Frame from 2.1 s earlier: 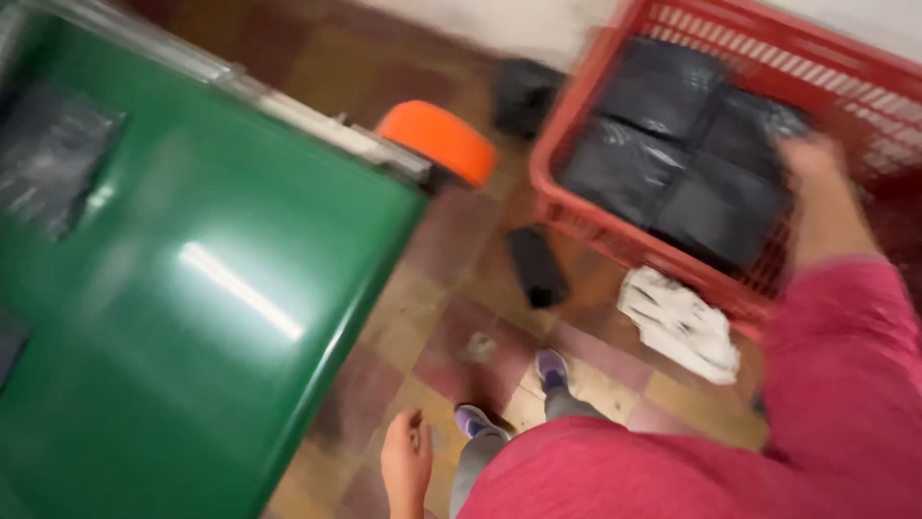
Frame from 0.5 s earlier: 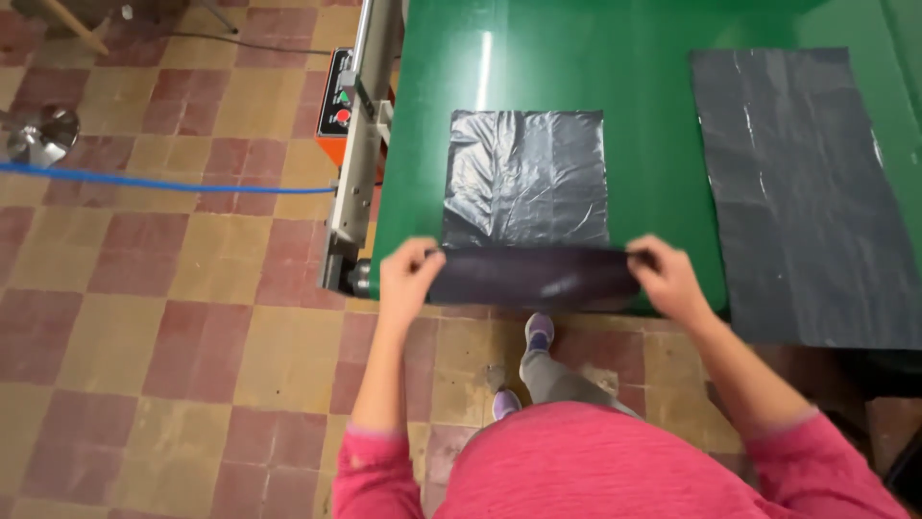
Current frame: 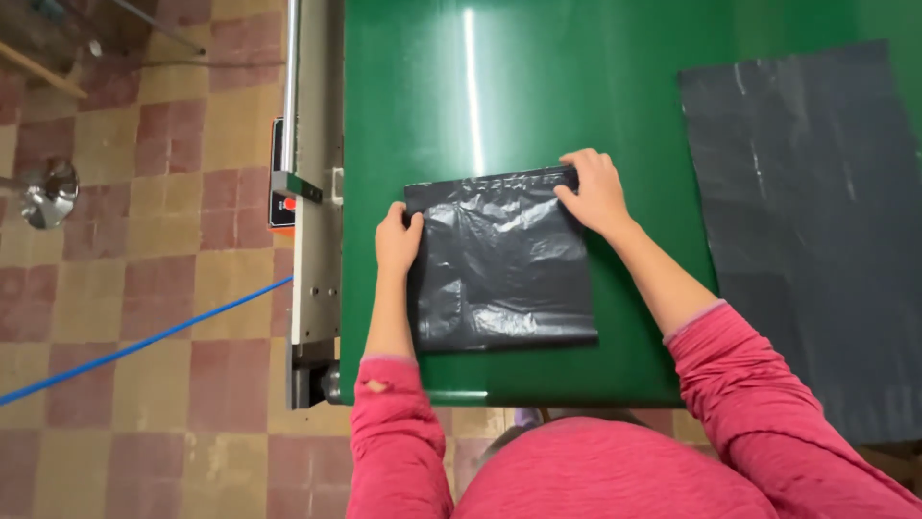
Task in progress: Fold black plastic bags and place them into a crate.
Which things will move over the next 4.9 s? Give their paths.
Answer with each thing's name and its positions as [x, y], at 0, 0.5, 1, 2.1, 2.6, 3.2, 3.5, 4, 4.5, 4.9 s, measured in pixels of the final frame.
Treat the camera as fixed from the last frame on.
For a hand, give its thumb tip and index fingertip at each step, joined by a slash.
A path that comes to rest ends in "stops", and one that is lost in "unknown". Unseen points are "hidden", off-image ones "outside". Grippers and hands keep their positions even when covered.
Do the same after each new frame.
small black plastic bag: [501, 261] [511, 272] [522, 246] [567, 251] [543, 248] stops
large black plastic bag: [814, 231] [814, 231] [814, 231] [814, 231] [814, 231] [790, 177] [742, 159] [759, 168] [760, 167] [784, 180]
left hand: [421, 210]/[408, 206] [447, 221]/[427, 209] [399, 205]/[455, 200] [507, 242]/[524, 261] [697, 369]/[731, 346] [728, 227]/[735, 215] [672, 84]/[657, 81] [743, 126]/[722, 113] [654, 152]/[672, 144] [716, 246]/[713, 234]
right hand: [559, 183]/[566, 160] [550, 203]/[555, 184] [582, 275]/[579, 264] [588, 286]/[576, 271] [718, 407]/[700, 392] outside [870, 69]/[888, 49] [832, 70]/[838, 51] [887, 196]/[884, 186] [813, 251]/[801, 214]

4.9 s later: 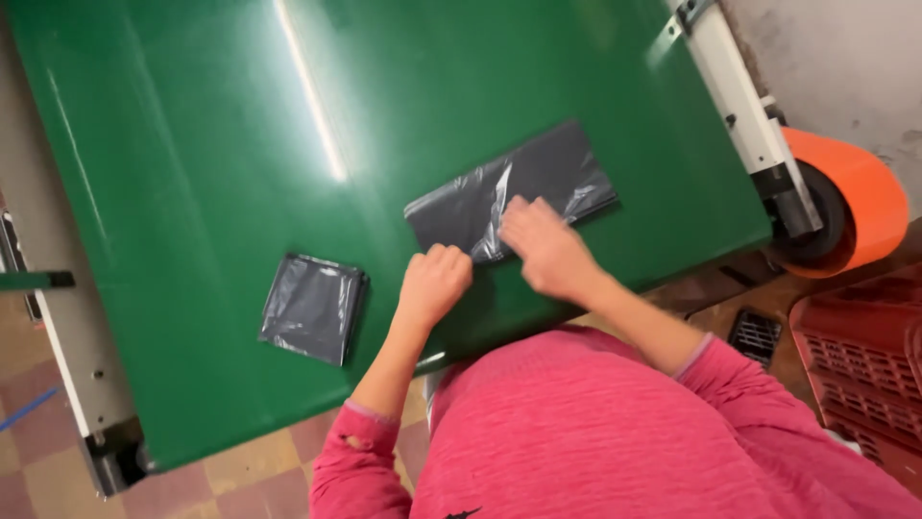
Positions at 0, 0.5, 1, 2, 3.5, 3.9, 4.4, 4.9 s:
small black plastic bag: [313, 308] [313, 308] [313, 308] [401, 384] hidden hidden hidden hidden
large black plastic bag: [510, 192] [527, 220] [509, 263] [426, 339] hidden hidden hidden hidden
small black plastic bag: hidden hidden hidden outside outside outside outside [216, 349]
left hand: [466, 270]/[459, 262] [490, 201]/[471, 206] [445, 311]/[429, 299] [392, 346]/[385, 331] [512, 459]/[509, 442] [386, 491]/[367, 471] [249, 453]/[202, 428] outside
right hand: [530, 258]/[507, 231] [553, 246]/[537, 230] [506, 289]/[512, 254] [430, 339]/[439, 291] [803, 408]/[822, 398] [412, 466]/[403, 441] [305, 435]/[267, 403] [302, 486]/[278, 462]

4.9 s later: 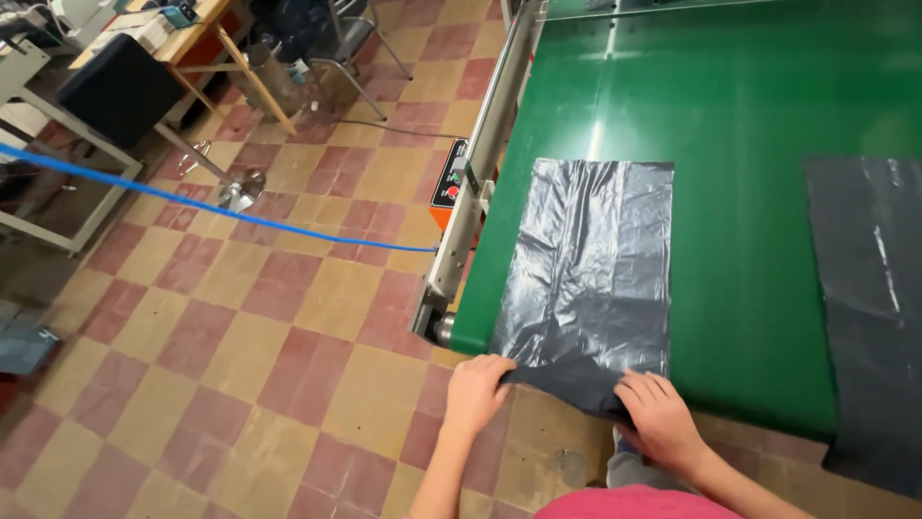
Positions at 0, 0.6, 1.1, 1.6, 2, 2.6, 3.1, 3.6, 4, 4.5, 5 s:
small black plastic bag: [588, 281] [498, 297] [505, 307] [514, 295] [552, 276] [521, 298] [597, 263] stops
large black plastic bag: [872, 317] [872, 317] [872, 317] [872, 317] [872, 317] [872, 317] [872, 317] outside outside outside outside
left hand: [506, 385]/[506, 369] [440, 238]/[436, 238] [446, 231]/[434, 222] [425, 246]/[470, 255] [476, 299]/[461, 270] [477, 283]/[482, 303] [642, 391]/[656, 366] [807, 445]/[838, 435] [757, 176]/[751, 172] [745, 163]/[719, 153] [682, 203]/[730, 214]
right hand: [619, 427]/[617, 392] [562, 261]/[568, 251] [549, 249]/[557, 232] [563, 274]/[563, 267] [598, 316]/[592, 302] [543, 329]/[534, 319] [678, 460]/[663, 450] [914, 501]/outside outside [875, 184]/[886, 164] outside

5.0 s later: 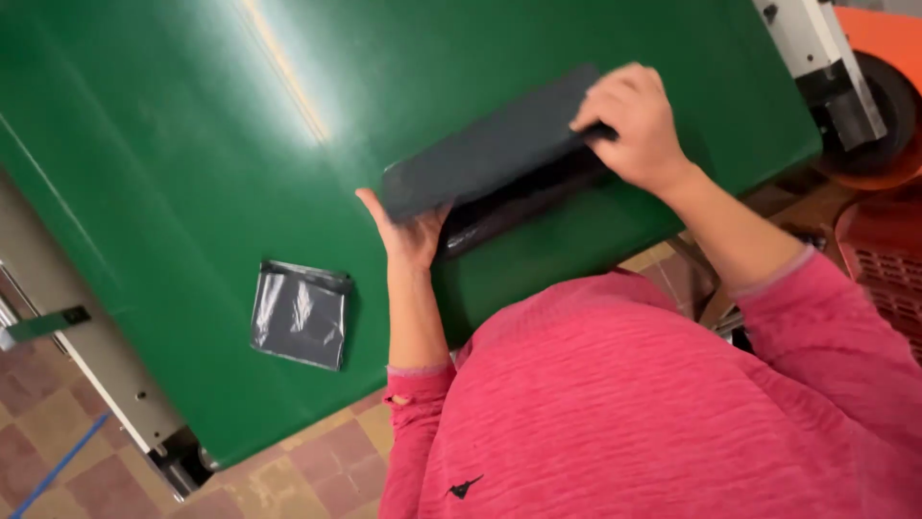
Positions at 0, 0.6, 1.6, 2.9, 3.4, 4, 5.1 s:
small black plastic bag: [301, 314] [301, 314] [301, 314] [573, 369] hidden hidden hidden
large black plastic bag: [497, 159] [541, 200] [534, 262] [581, 345] outside outside hidden
left hand: [360, 192]/[422, 163] [513, 284]/[506, 279] [477, 296]/[468, 286] [554, 358]/[561, 342] [646, 355]/[646, 346] [613, 391]/[610, 377] [329, 438]/[287, 410]
right hand: [586, 135]/[581, 128] [543, 279]/[521, 259] [545, 260]/[552, 226] [583, 336]/[585, 307] outside outside [404, 408]/[368, 369]

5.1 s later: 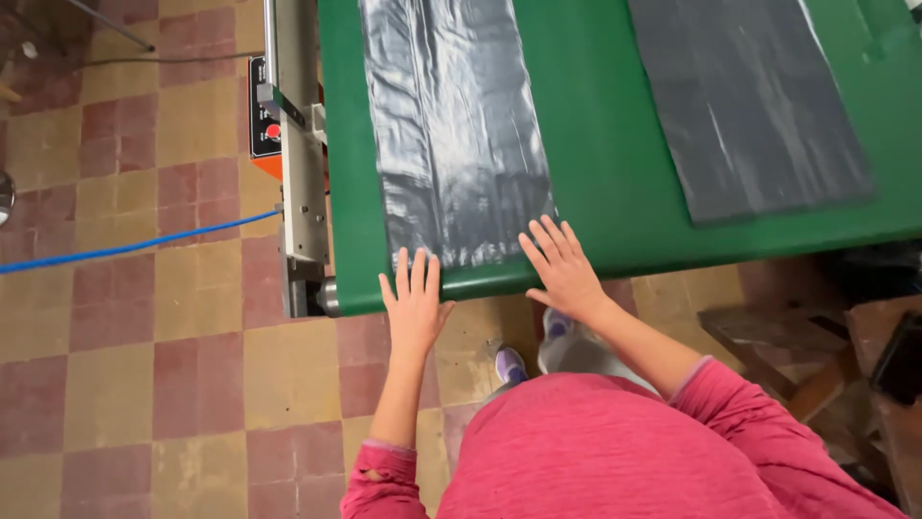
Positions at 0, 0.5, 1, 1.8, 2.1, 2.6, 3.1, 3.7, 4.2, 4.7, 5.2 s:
small black plastic bag: [458, 130] [463, 179] [465, 212] [475, 187] [483, 196] [515, 235] [495, 266] [448, 262] stops
large black plastic bag: [749, 101] [749, 101] [749, 101] [749, 101] [749, 101] [749, 101] [749, 101] [838, 140] [717, 91] [730, 84] [789, 73]
left hand: [448, 304]/[431, 259] [380, 226]/[376, 219] [381, 145]/[369, 142] [349, 170]/[391, 164] [441, 249]/[425, 219] [475, 220]/[489, 240] [542, 271]/[524, 248] [733, 301]/[756, 288] [596, 80]/[588, 82] [648, 87]/[627, 80] [594, 128]/[594, 121]
right hand: [528, 293]/[522, 236] [542, 222]/[542, 207] [496, 132]/[499, 108] [539, 186]/[536, 179] [546, 212]/[540, 201] [539, 283]/[530, 277] [644, 301]/[630, 312] [801, 293]/[806, 274] [755, 53]/[771, 21] [723, 49]/[731, 30] [790, 157]/[789, 147]

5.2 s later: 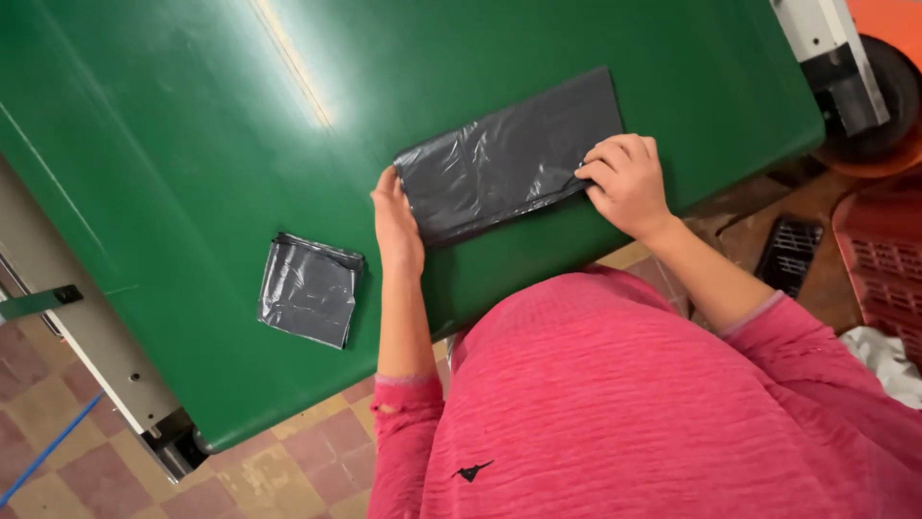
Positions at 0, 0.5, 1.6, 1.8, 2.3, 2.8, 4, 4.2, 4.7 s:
small black plastic bag: [311, 290] [311, 290] [311, 290] [333, 284] [376, 272] [534, 302] hidden hidden hidden
large black plastic bag: [507, 156] [545, 166] [422, 258] [369, 237] [380, 253] [530, 279] hidden hidden hidden
left hand: [380, 195]/[393, 170] [514, 244]/[503, 238] [422, 227]/[391, 219] [364, 197]/[337, 189] [371, 214]/[346, 207] [503, 258]/[494, 239] [567, 352]/[568, 329] [497, 377]/[492, 356] [382, 420]/[353, 399]
right hand: [591, 181]/[585, 175] [531, 248]/[515, 228] [480, 228]/[486, 197] [424, 224]/[429, 203] [414, 228]/[414, 181] [520, 257]/[527, 216] [795, 265]/[837, 243] [515, 337]/[512, 308] [409, 388]/[376, 364]

